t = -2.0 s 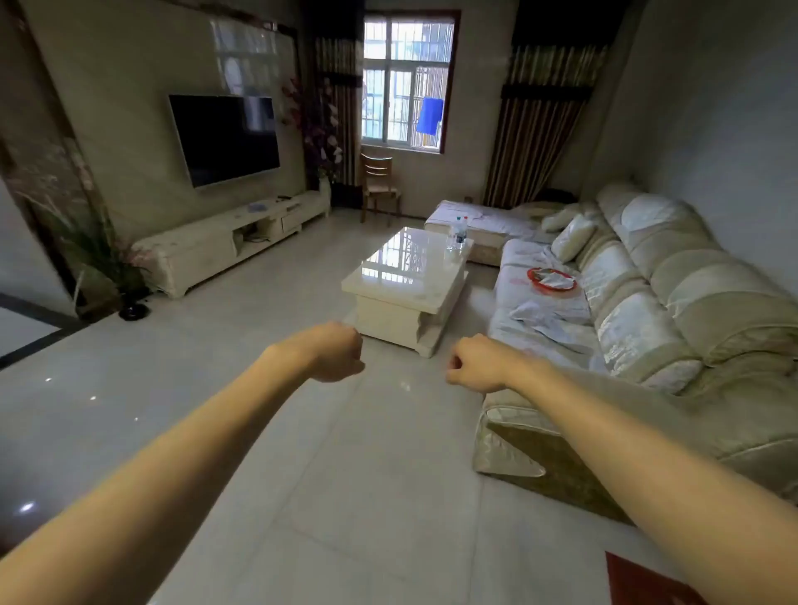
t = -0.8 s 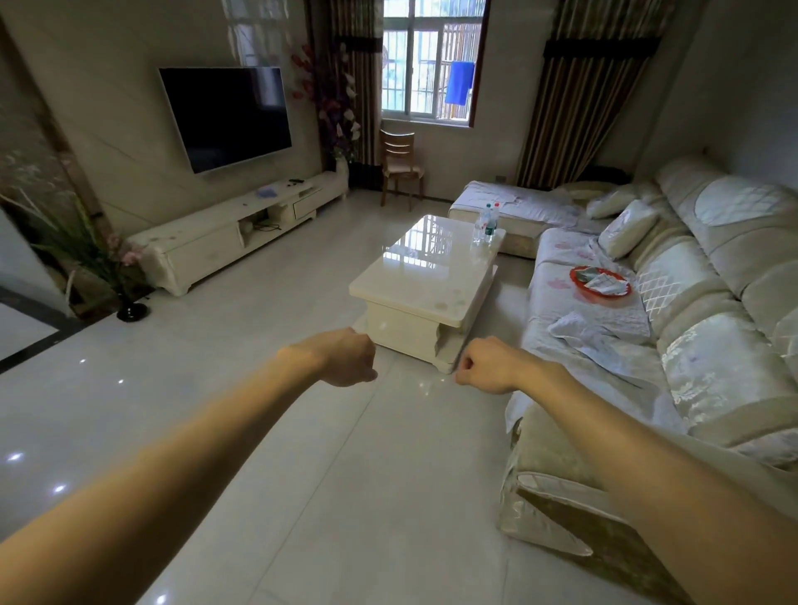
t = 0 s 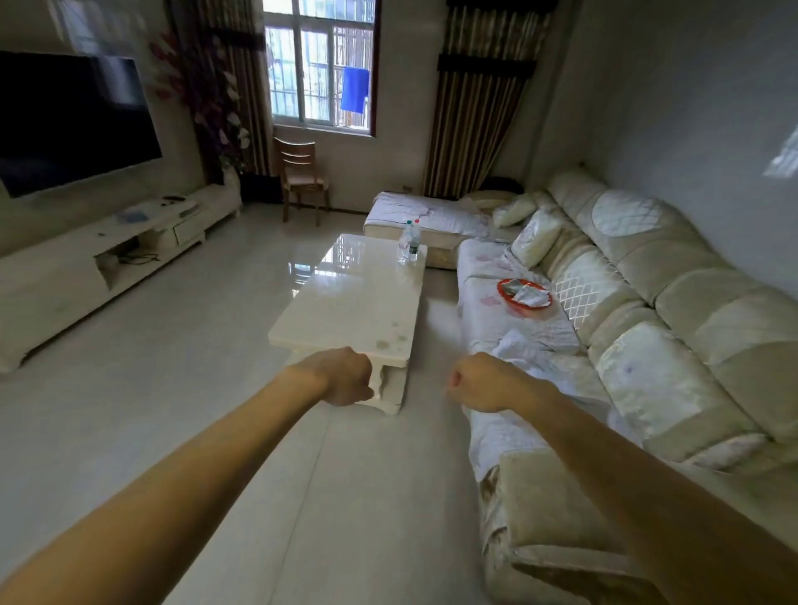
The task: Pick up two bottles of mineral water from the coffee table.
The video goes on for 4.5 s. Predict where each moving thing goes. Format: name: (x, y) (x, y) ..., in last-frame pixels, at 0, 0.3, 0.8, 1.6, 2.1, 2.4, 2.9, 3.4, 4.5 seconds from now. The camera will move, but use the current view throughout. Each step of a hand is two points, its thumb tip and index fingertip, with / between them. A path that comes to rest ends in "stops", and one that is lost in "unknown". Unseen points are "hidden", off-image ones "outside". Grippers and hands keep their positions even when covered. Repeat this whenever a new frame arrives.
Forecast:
left hand: (371, 386)/(358, 385) (396, 358)/(383, 357) (416, 303)/(405, 305) (426, 262)/(419, 267) (430, 247)/(424, 252) (444, 237)/(437, 242) (451, 221)/(445, 226) (435, 207)/(430, 212) (429, 201)/(426, 205)
right hand: (449, 387)/(459, 393) (461, 364)/(467, 364) (477, 303)/(483, 308) (460, 269)/(466, 277) (462, 251)/(465, 257) (469, 239)/(471, 244) (473, 225)/(476, 229) (457, 208)/(462, 211) (446, 201)/(449, 201)

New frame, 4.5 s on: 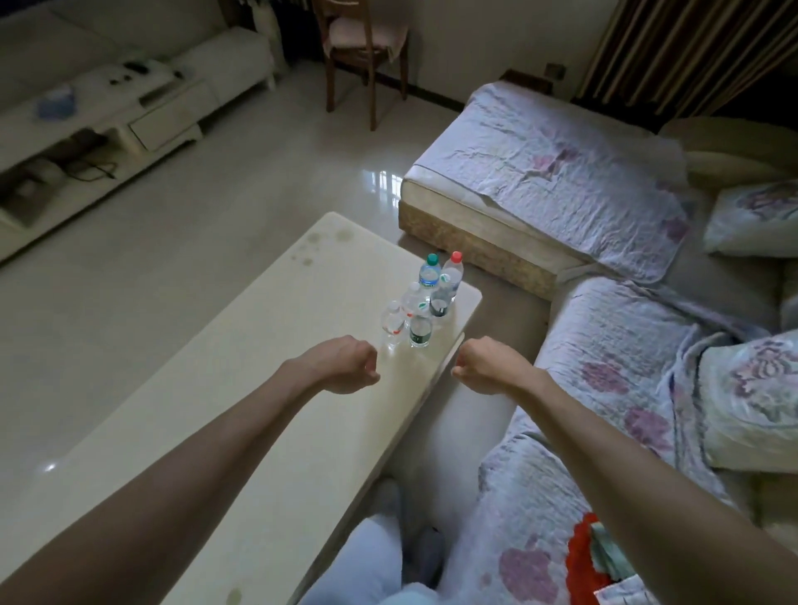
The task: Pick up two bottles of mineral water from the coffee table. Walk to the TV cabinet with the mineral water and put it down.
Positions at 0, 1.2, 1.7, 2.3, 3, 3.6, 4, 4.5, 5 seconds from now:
clear water bottle with plain white cap: (394, 324) (394, 324) (392, 325) (359, 342) (232, 448) outside outside outside hidden
green-label water bottle with green and white cap: (420, 326) (420, 326) (422, 326) (412, 318) (272, 363) (190, 551) outside outside outside
left hand: (378, 371)/(367, 374) (391, 332)/(379, 314) (405, 323)/(386, 315) (375, 339)/(353, 334) (253, 435)/(205, 448) outside outside outside unknown
right hand: (462, 367)/(474, 373) (421, 335)/(432, 317) (413, 334)/(425, 317) (400, 328)/(414, 311) (271, 386)/(264, 353) (209, 591)/(162, 545) outside outside outside

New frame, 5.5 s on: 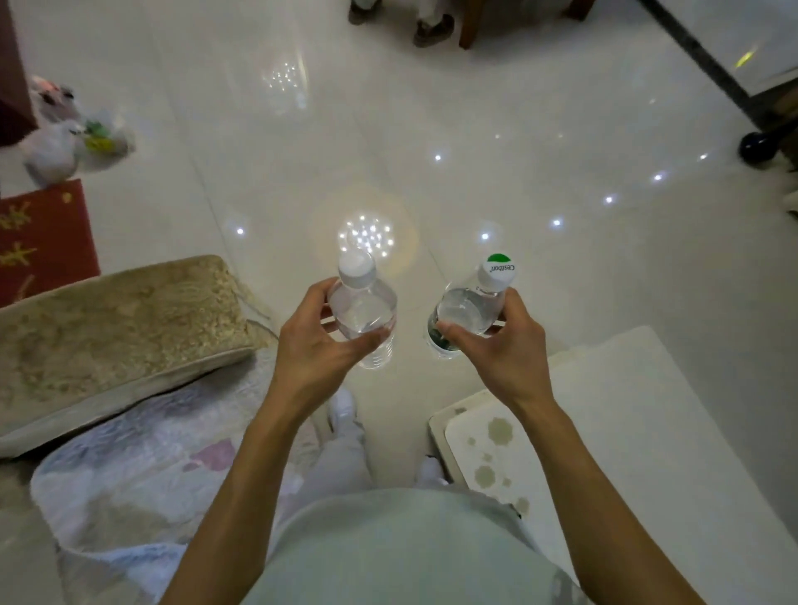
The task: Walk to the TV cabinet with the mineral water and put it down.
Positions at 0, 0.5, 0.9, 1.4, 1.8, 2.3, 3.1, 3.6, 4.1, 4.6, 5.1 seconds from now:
clear water bottle with plain white cap: (363, 308) (398, 164) (494, 101) (604, 15) outside outside outside outside outside outside outside
green-label water bottle with green and white cap: (469, 307) (490, 212) (561, 165) (645, 74) (700, 26) (790, 10) outside outside outside outside outside
left hand: (390, 332)/(351, 281) (406, 198)/(401, 144) (500, 128)/(496, 91) (611, 37)/(607, 4) outside outside outside outside outside outside outside
right hand: (438, 327)/(477, 287) (458, 219)/(510, 196) (532, 162)/(576, 158) (619, 70)/(661, 69) (678, 19)/(717, 25) outside outside outside outside outside outside

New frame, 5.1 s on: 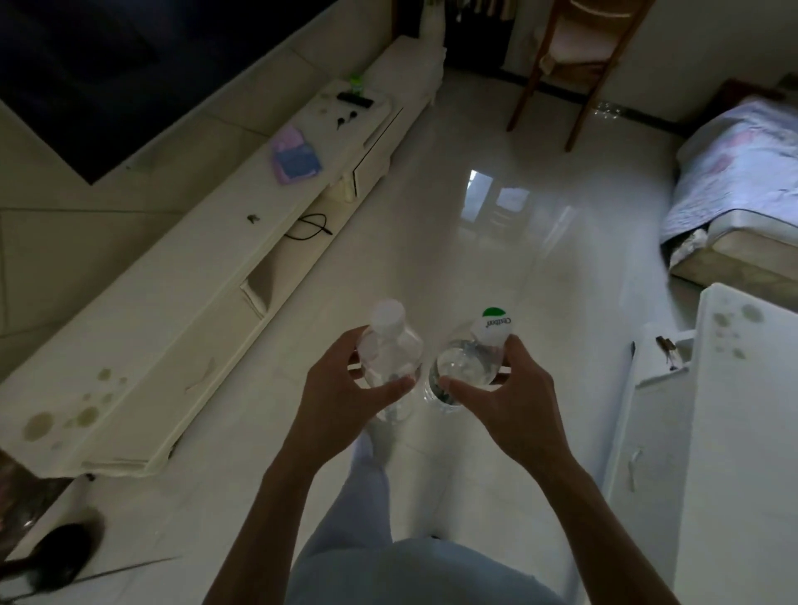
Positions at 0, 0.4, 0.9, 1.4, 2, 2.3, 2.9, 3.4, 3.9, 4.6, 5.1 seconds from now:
clear water bottle with plain white cap: (390, 357) (367, 206) (416, 146) (495, 70) (472, 9) outside outside outside outside outside outside
green-label water bottle with green and white cap: (466, 362) (422, 201) (463, 142) (543, 71) outside outside outside outside outside outside outside
left hand: (410, 380)/(379, 332) (385, 234)/(368, 198) (430, 173)/(413, 149) (504, 92)/(481, 80) (478, 35)/(464, 26) outside outside outside outside outside outside
right hand: (440, 383)/(473, 338) (407, 234)/(444, 205) (439, 174)/(466, 153) (514, 106)/(535, 92) (490, 36)/(510, 24) (488, 4)/outside outside outside outside outside outside

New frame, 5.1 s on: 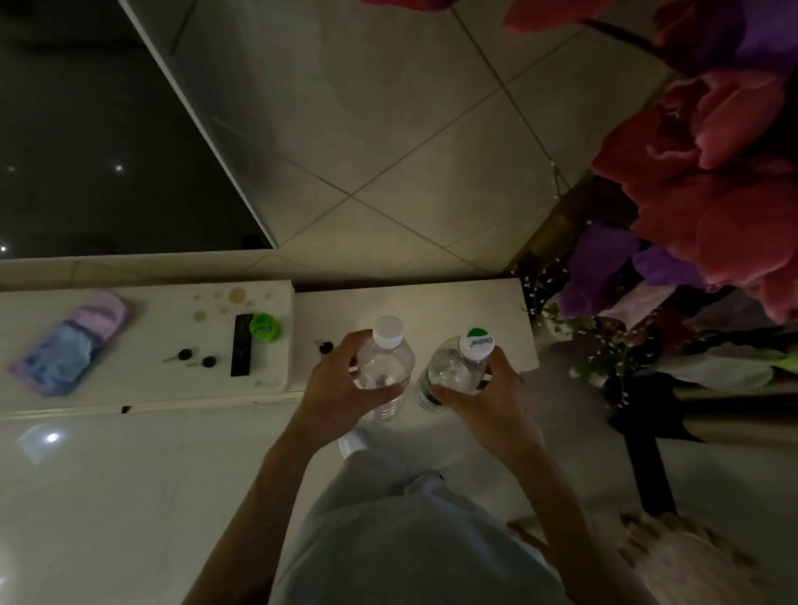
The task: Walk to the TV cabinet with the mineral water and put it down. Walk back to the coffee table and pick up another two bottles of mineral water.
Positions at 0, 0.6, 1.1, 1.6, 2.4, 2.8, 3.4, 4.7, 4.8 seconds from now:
clear water bottle with plain white cap: (384, 364) (377, 345) (394, 325) (405, 290) (381, 304) hidden hidden hidden hidden
green-label water bottle with green and white cap: (454, 369) (417, 343) (421, 326) (426, 292) (399, 298) (399, 298) hidden hidden hidden
left hand: (405, 389)/(382, 334) (393, 364)/(372, 338) (404, 339)/(384, 322) (413, 298)/(397, 284) (330, 370)/(330, 364) (233, 472)/(224, 468) outside outside outside
right hand: (428, 390)/(459, 347) (407, 363)/(424, 338) (415, 340)/(427, 320) (415, 303)/(432, 285) (375, 326)/(372, 321) (251, 406)/(255, 401) outside/(79, 601) outside outside

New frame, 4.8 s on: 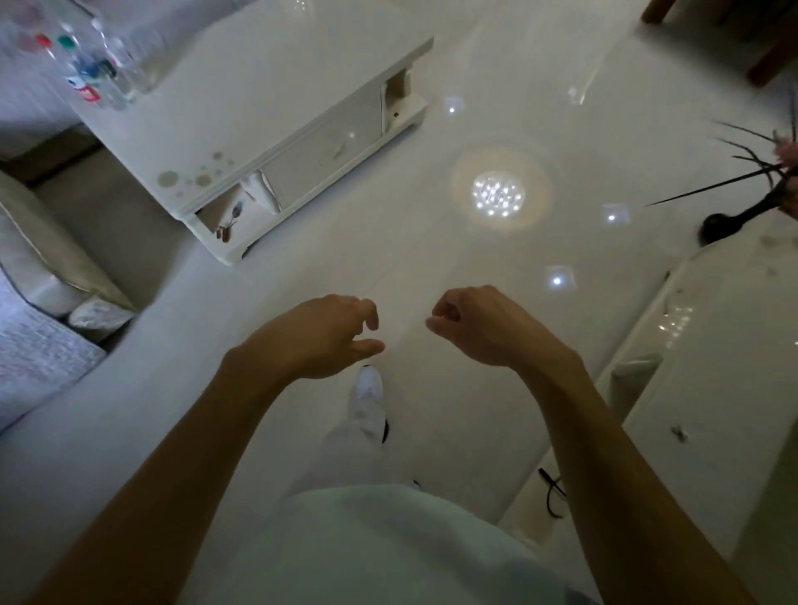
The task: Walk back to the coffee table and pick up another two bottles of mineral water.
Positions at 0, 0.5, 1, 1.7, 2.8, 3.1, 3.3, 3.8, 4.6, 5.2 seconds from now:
left hand: (385, 344)/(379, 325) (422, 151)/(419, 145) (503, 60)/(493, 62) outside outside outside outside outside outside outside
right hand: (426, 315)/(436, 319) (463, 162)/(470, 174) (545, 66)/(546, 78) outside outside outside outside outside outside outside

